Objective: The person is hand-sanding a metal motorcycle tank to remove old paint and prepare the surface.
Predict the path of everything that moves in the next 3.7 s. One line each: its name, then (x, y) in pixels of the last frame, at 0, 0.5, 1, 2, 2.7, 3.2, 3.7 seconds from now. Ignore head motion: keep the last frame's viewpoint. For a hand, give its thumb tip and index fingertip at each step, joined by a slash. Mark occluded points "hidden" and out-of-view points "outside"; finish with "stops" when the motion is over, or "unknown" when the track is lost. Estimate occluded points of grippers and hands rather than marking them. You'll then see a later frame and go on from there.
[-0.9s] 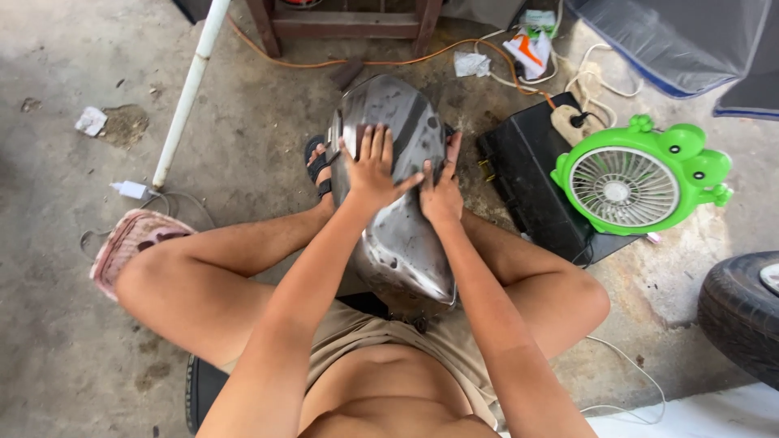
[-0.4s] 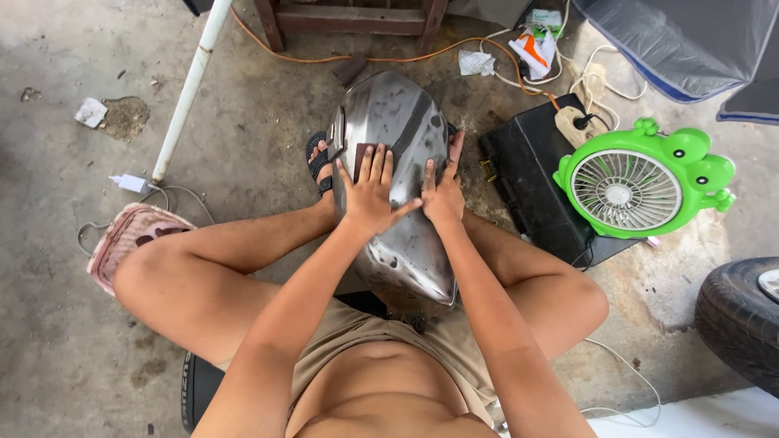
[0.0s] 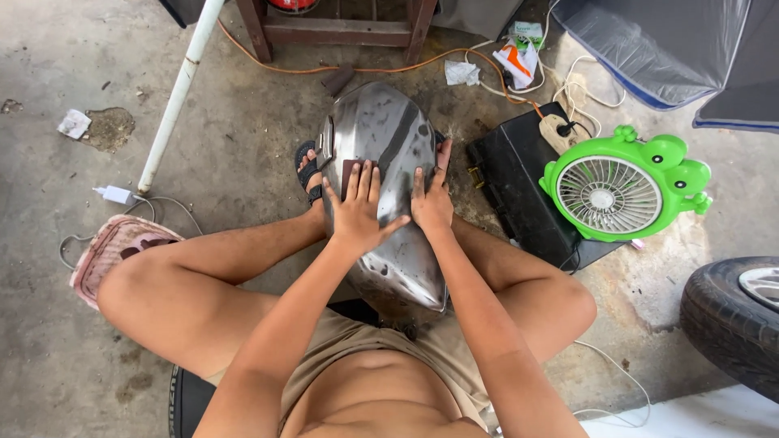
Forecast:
small brown sandpaper piece: (355, 176) (355, 171) (355, 151) (351, 161) (351, 173) (349, 208) (323, 220)
left hand: (409, 219)/(376, 172) (405, 214)/(374, 166) (409, 186)/(375, 147) (405, 197)/(373, 156) (400, 207)/(373, 167) (361, 219)/(358, 197) (323, 213)/(328, 206)
right hand: (419, 172)/(438, 170) (416, 190)/(426, 169) (419, 170)/(436, 169) (417, 172)/(436, 169) (416, 183)/(433, 174) stops

